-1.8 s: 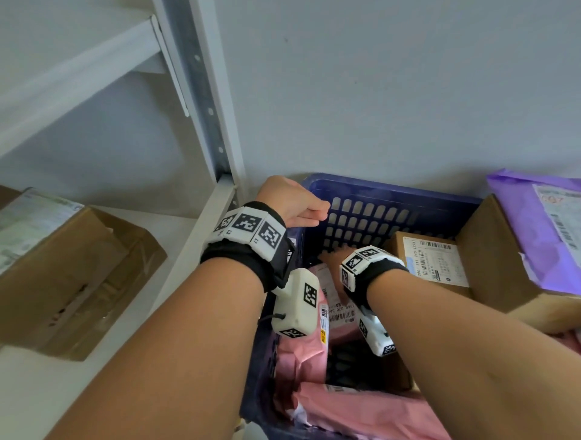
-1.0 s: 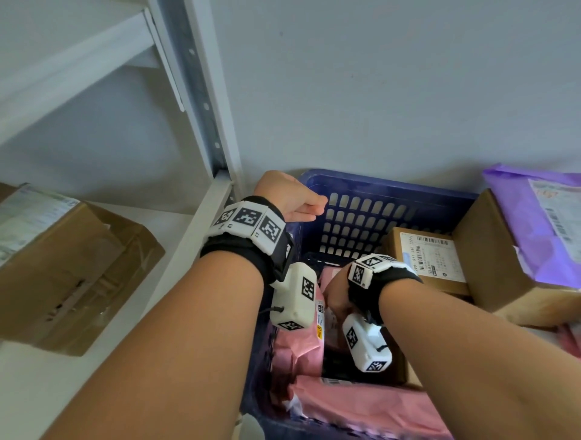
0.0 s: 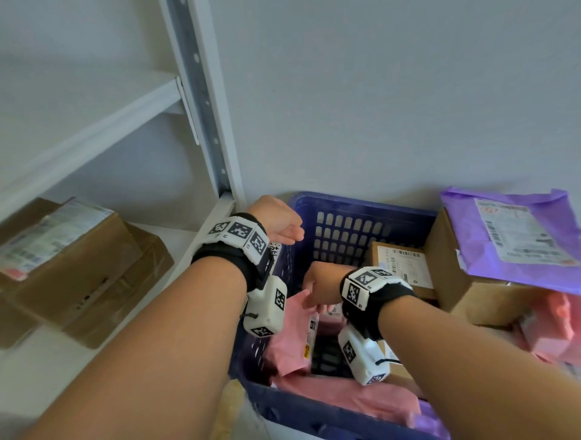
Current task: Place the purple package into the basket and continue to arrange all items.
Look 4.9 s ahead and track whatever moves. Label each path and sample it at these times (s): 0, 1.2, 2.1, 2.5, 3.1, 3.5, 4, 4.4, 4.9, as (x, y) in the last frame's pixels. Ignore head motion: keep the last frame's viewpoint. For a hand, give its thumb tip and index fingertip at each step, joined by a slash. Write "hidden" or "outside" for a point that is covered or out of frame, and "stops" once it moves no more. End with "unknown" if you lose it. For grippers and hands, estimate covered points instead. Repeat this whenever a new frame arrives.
boxy pink parcel with label: (294, 334) (344, 266) (350, 285) (370, 305) stops
flat pink mailer bag: (345, 396) (345, 396) (345, 396) (345, 396) (338, 347) (350, 300) (328, 375) (336, 337) (347, 288)
left hand: (301, 223)/(298, 221) (335, 247)/(325, 250) unknown
right hand: (305, 303)/(306, 303) (363, 249)/(360, 255) (353, 270)/(353, 277) (334, 357)/(342, 341) (345, 315)/(349, 318) (362, 234)/(356, 241) (362, 348)/(345, 309) unknown

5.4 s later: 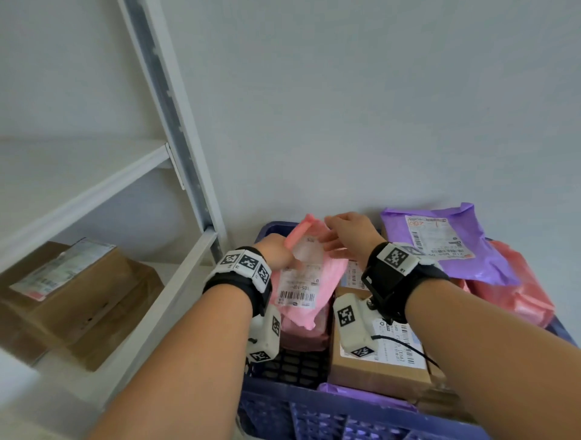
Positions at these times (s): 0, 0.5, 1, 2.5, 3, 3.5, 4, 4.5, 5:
flat pink mailer bag: (307, 272) (310, 288) (311, 236) (339, 267) stops
purple mailer with label: (442, 243) (442, 243) (442, 243) (442, 243) (444, 237) (454, 237) (439, 259) (389, 279) (366, 265)
small cardboard box with label: hidden hidden hidden hidden (409, 284) (417, 294) (364, 248) (319, 241) (298, 285)
left hand: (302, 267)/(298, 258) (298, 253)/(297, 260) (282, 226)/(263, 211) (338, 233)/(339, 235) (427, 250)/(396, 263) (448, 253)/(417, 248) (367, 226)/(354, 228) (305, 229)/(310, 224) (282, 258)/(275, 270)
right hand: (326, 220)/(325, 227) (317, 244)/(306, 222) (347, 228)/(344, 235) (363, 215)/(353, 217) (418, 238)/(440, 247) (451, 243)/(456, 255) (423, 261)/(444, 268) (377, 233)/(380, 239) (296, 294)/(292, 282)

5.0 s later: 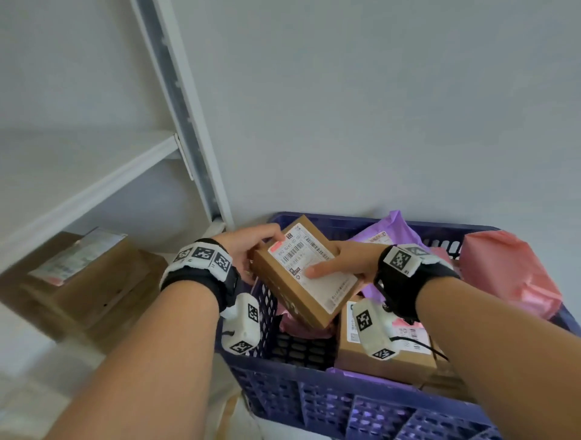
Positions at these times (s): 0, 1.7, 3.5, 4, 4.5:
small cardboard box with label: (306, 272) (298, 345) (292, 355) (297, 365) (296, 356)
left hand: (290, 245)/(283, 257) (285, 311)/(279, 293) (278, 312)/(272, 295) unknown
right hand: (304, 280)/(300, 269) (312, 313)/(323, 302) (312, 363)/(302, 334) (325, 357)/(310, 354) (331, 295)/(335, 295)

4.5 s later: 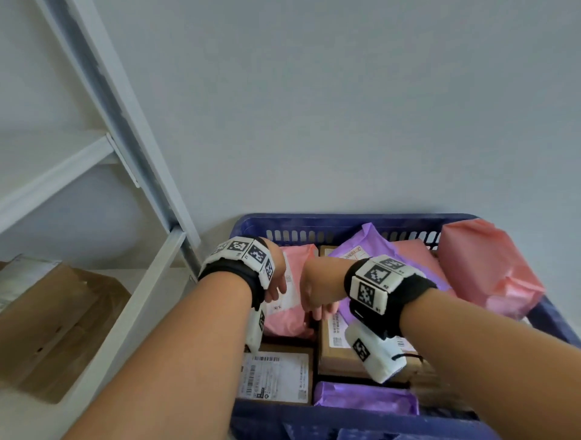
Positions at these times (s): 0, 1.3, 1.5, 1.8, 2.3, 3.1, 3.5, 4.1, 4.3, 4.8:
purple mailer with label: (370, 252) (426, 307) (431, 311) (334, 314) (334, 314) (334, 314) (334, 314) (334, 314) (356, 322) (385, 333)
bulky pink parcel: (488, 266) (446, 255) (451, 271) (412, 228) (352, 223) (268, 332) (279, 368) (298, 383) stops
left hand: (277, 285)/(278, 294) (383, 250)/(387, 245) (399, 271)/(397, 266) (395, 199)/(400, 231) (330, 216)/(333, 220) (239, 304)/(232, 289) (256, 326)/(246, 313) (282, 305)/(274, 300) (312, 264)/(305, 264) (346, 285)/(332, 278)
right hand: (308, 307)/(313, 307) (455, 249)/(476, 230) (486, 250)/(478, 243) (451, 220)/(437, 225) (366, 257)/(375, 194) (283, 367)/(280, 306) (291, 351)/(292, 327) (305, 300)/(314, 298) (347, 263)/(353, 271) (372, 290)/(390, 287)

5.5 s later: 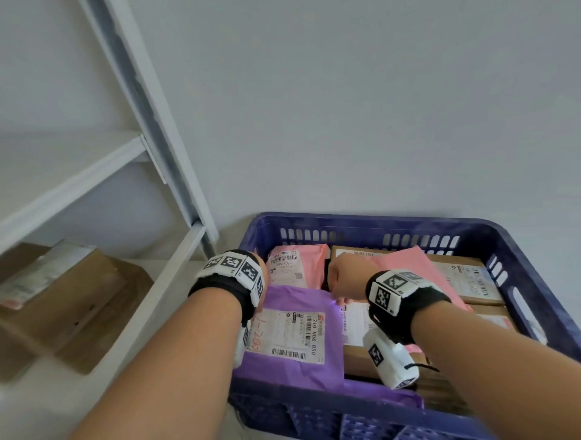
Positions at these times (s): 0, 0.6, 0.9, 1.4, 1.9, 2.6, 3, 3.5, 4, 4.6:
purple mailer with label: (292, 337) (302, 345) stops
pink mailer with yellow-marked label: (413, 270) (413, 270) (401, 307) (407, 294) (405, 278) (373, 273) (334, 245) (314, 221) (310, 240) (283, 263)
left hand: (254, 309)/(247, 295) (300, 336)/(279, 316) (335, 289)/(326, 280) (322, 309)/(316, 300) (348, 273)/(358, 226) (336, 267)/(329, 262) (302, 221)/(301, 235) (300, 232)/(290, 219) (312, 212)/(309, 198) (277, 255)/(266, 232)
right hand: (335, 295)/(337, 296) (321, 314)/(323, 307) (373, 272)/(384, 277) (378, 314)/(394, 260) (400, 280)/(399, 258) (372, 217)/(376, 228) (354, 218)/(368, 228) (358, 232)/(356, 228) (338, 237)/(348, 249) (321, 260)/(331, 244)

